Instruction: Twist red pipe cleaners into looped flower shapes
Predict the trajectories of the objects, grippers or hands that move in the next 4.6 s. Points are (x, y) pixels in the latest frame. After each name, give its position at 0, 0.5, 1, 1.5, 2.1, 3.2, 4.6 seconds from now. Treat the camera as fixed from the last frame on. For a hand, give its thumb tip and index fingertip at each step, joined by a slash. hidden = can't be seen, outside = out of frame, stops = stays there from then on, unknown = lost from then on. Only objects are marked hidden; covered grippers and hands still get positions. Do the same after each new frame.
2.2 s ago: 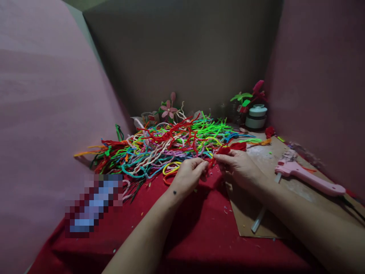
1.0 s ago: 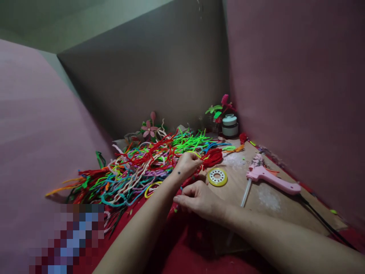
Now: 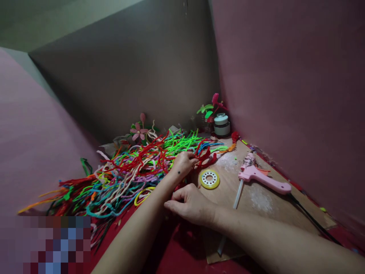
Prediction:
left hand: (198, 160)/(196, 163) (200, 165)/(197, 165) (190, 189)/(193, 190) (179, 189)/(184, 189) (134, 172)/(138, 172) (158, 181)/(161, 184) (149, 185)/(154, 190)
right hand: (167, 205)/(177, 215) (166, 210)/(178, 219) (150, 256)/(141, 262) unknown

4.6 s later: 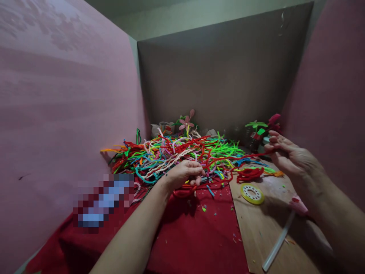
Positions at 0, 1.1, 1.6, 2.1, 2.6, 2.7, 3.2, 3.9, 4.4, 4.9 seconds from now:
red pipe cleaner: hidden (252, 175) (256, 181) (247, 180) (239, 179) (241, 173) (251, 176) (263, 170) (252, 183) (246, 189)
left hand: (204, 170)/(204, 177) (214, 194)/(213, 200) (219, 206)/(220, 214) (235, 194)/(250, 216) (239, 199)/(233, 204) (236, 191)/(233, 198) (232, 193)/(233, 201) (225, 192)/(224, 199) (220, 175)/(218, 182) (242, 206)/(238, 213)

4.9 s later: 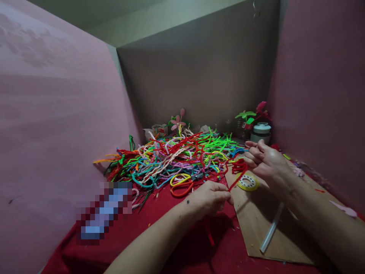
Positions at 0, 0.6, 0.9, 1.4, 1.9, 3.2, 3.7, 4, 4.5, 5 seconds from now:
red pipe cleaner: (238, 178) (220, 167) (230, 163) (221, 172) (211, 169) (210, 167) (206, 167) (205, 165) (206, 170) (207, 167)
left hand: (234, 195)/(232, 203) (222, 177)/(225, 185) (203, 168)/(208, 175) (220, 177)/(219, 161) (217, 172)/(218, 171) (220, 175)/(216, 179) (211, 166)/(207, 169) (212, 168)/(207, 173) (208, 165)/(202, 169) (213, 170)/(209, 175)
right hand: (257, 141)/(250, 144) (221, 161)/(216, 163) (237, 151)/(235, 152) (224, 160)/(227, 159) (217, 168)/(217, 168) (218, 186)/(213, 192) (214, 177)/(213, 175) (212, 177)/(215, 180) (210, 176)/(215, 186) (211, 176)/(212, 186)

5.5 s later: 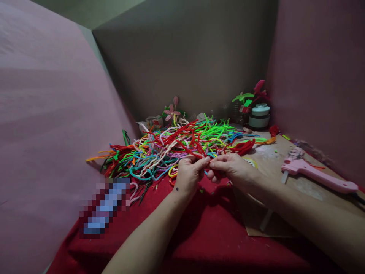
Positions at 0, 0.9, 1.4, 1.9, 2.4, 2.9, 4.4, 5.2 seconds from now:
red pipe cleaner: (204, 156) (206, 156) (206, 170) (206, 170) (206, 157) (203, 157) (206, 163) (209, 164)
left hand: (210, 157)/(206, 164) (207, 159)/(209, 157) (209, 171)/(214, 172) (211, 161)/(206, 170) (211, 163)/(207, 169) (205, 158)/(200, 164) (207, 159)/(206, 164) (210, 160)/(207, 169)
right hand: (209, 165)/(209, 171) (213, 162)/(214, 166) (216, 171)/(220, 175) (216, 167)/(216, 175) (214, 167)/(216, 176) (209, 165)/(211, 172) (206, 169)/(207, 174) (204, 173)/(207, 181)

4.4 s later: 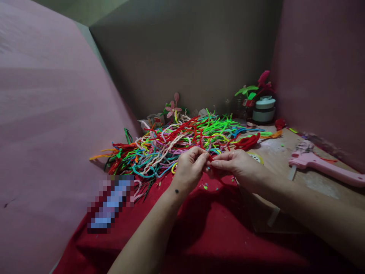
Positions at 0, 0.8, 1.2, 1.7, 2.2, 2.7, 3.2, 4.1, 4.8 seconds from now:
red pipe cleaner: (209, 158) (213, 160) (214, 176) (218, 174) (220, 166) (219, 165) (219, 161) (223, 156) (213, 155)
left hand: (210, 154)/(209, 160) (213, 155)/(211, 164) (212, 154)/(205, 163) (214, 154)/(211, 160) (221, 162)/(220, 164) (221, 161)/(219, 166) (223, 167)/(220, 175) (220, 167)/(228, 167) (221, 159)/(219, 166)
right hand: (209, 164)/(210, 169) (207, 168)/(211, 176) (212, 166)/(211, 176) (213, 165)/(221, 169) (214, 157)/(214, 158) (215, 155)/(213, 157) (213, 158)/(219, 163) (221, 149)/(224, 149) (220, 161)/(221, 161)

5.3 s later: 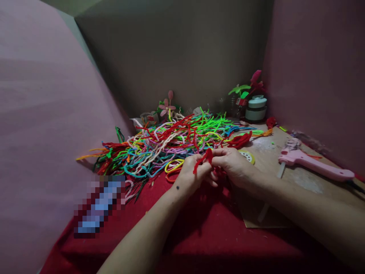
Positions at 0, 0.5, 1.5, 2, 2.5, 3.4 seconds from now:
red pipe cleaner: (205, 158) (204, 156) (215, 151) (211, 155) (210, 157) (208, 156)
left hand: (215, 166)/(217, 171) (213, 163)/(213, 161) (211, 164)/(218, 163) (209, 165)/(211, 167) (207, 169)/(209, 169) (215, 165)/(202, 149)
right hand: (212, 167)/(207, 165) (208, 156)/(210, 160) (212, 154)/(218, 157) (213, 160)/(217, 165) (212, 162)/(214, 168) (208, 161)/(215, 168)

